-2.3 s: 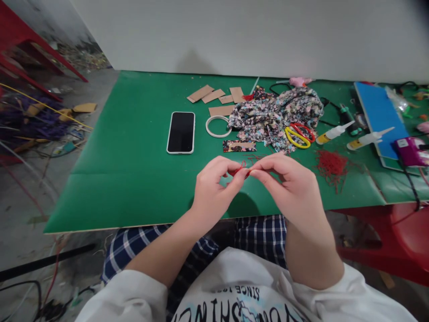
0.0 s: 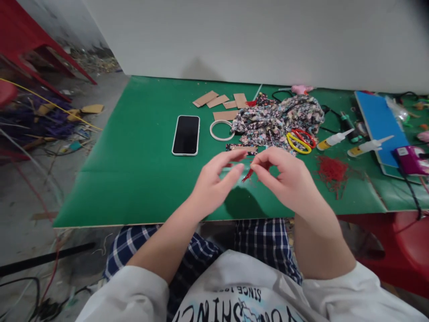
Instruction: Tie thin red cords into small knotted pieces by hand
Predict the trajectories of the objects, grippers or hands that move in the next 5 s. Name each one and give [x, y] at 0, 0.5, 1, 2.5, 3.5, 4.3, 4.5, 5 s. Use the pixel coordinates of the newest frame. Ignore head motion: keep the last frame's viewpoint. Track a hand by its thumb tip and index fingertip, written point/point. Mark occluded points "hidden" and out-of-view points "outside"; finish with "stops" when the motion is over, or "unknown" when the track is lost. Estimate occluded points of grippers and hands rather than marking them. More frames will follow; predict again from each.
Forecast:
thin red cord bundle: [249, 174] [245, 167] [245, 166] [258, 186] [253, 180] [250, 174] [251, 174] [251, 178]
left hand: [240, 166]/[245, 154] [245, 166]/[248, 169] [243, 167]/[244, 174] [255, 186]/[256, 196] [249, 179]/[253, 183] [246, 173]/[248, 183] [249, 174]/[248, 186] [248, 179]/[248, 185]
right hand: [257, 167]/[256, 174] [250, 164]/[249, 168] [253, 168]/[248, 158] [258, 184]/[253, 186] [262, 179]/[252, 174] [249, 185]/[246, 168] [246, 185]/[245, 170] [247, 183]/[249, 171]

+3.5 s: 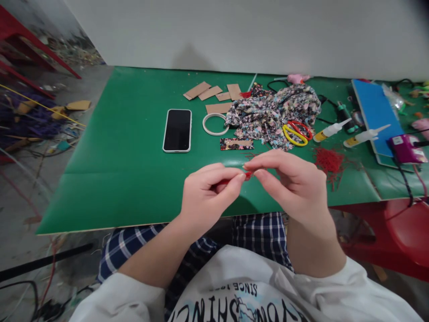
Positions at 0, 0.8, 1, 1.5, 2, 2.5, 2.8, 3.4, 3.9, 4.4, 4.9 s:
thin red cord bundle: [247, 176] [244, 170] [245, 170] [245, 174] [246, 173] [259, 154] [260, 153] [250, 143] [232, 144] [230, 143] [211, 142]
left hand: [242, 175]/[247, 180] [239, 169]/[242, 179] [242, 170]/[242, 183] [242, 176]/[243, 181] [245, 174]/[246, 182] [238, 170]/[240, 177] [249, 146]/[253, 135] [241, 158]/[240, 160] [233, 146]/[233, 144] [226, 143]/[227, 155] [205, 133]/[210, 145]
right hand: [256, 175]/[245, 171] [243, 182]/[239, 164] [240, 182]/[237, 166] [240, 180]/[242, 167] [245, 172]/[250, 172] [281, 133]/[283, 135] [261, 142]/[264, 146] [266, 121]/[268, 124] [237, 135]/[239, 139] [238, 134]/[240, 135] [220, 147]/[222, 151]

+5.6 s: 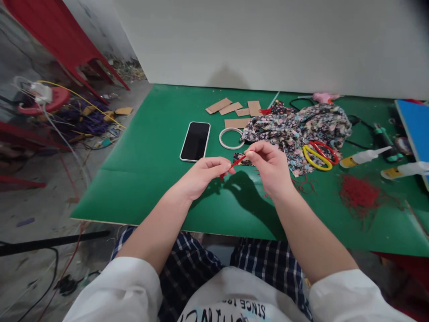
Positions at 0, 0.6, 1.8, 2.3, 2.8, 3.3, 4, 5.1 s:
thin red cord bundle: [234, 165] [238, 168] [238, 161] [230, 155] [231, 156] [219, 158] [226, 156] [224, 161]
left hand: [232, 165]/[233, 172] [234, 165]/[239, 156] [235, 165]/[235, 169] [223, 152]/[227, 157] [223, 153]/[225, 157] [217, 148]/[222, 151] [218, 154]/[222, 158] [221, 155]/[226, 156]
right hand: [246, 152]/[247, 154] [241, 159]/[242, 163] [247, 151]/[248, 154] [241, 156]/[241, 159] [243, 155]/[243, 158] [226, 165]/[228, 167] [239, 155]/[241, 160] [225, 166]/[225, 171]

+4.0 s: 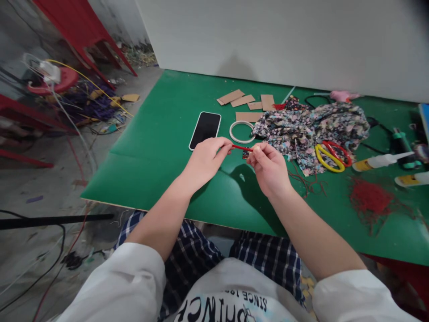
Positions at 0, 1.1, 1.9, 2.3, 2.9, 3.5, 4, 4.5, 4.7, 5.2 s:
thin red cord bundle: [239, 148] [236, 154] [239, 153] [243, 158] [240, 156] stops
left hand: [231, 146]/[233, 151] [235, 146]/[239, 148] [238, 151]/[239, 152] [238, 154]/[241, 156] [238, 156]/[240, 158] [237, 159]/[239, 161] stops
right hand: [254, 148]/[254, 153] [236, 159]/[236, 164] [240, 155]/[238, 159] [252, 143]/[241, 161] [242, 154]/[241, 162] [239, 155]/[240, 166] [239, 156]/[240, 166] [238, 157]/[241, 168] [238, 156]/[240, 166] [240, 155]/[239, 164]

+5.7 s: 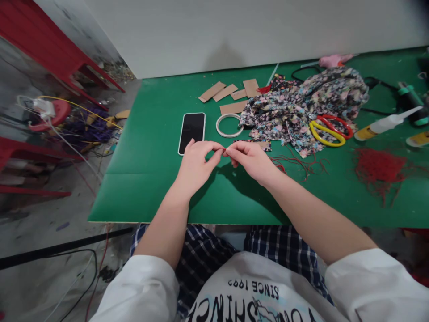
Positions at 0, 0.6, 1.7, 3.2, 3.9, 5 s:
left hand: [222, 151]/[224, 153] [221, 141]/[225, 144] [224, 152]/[229, 151] [219, 153]/[221, 152] [229, 150]/[226, 145] [225, 149]/[222, 147]

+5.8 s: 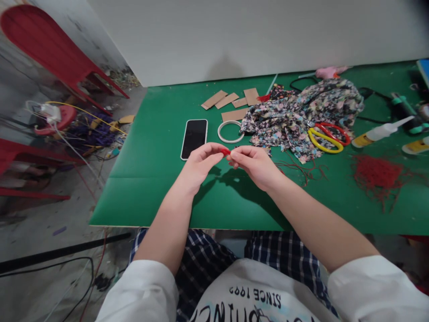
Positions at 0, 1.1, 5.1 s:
thin red cord bundle: [226, 152] [227, 152] [240, 164]
left hand: [226, 154]/[227, 152] [228, 152]/[226, 151] [239, 161]/[235, 162]
right hand: [230, 154]/[229, 159] [230, 153]/[229, 157] [323, 187]/[316, 184]

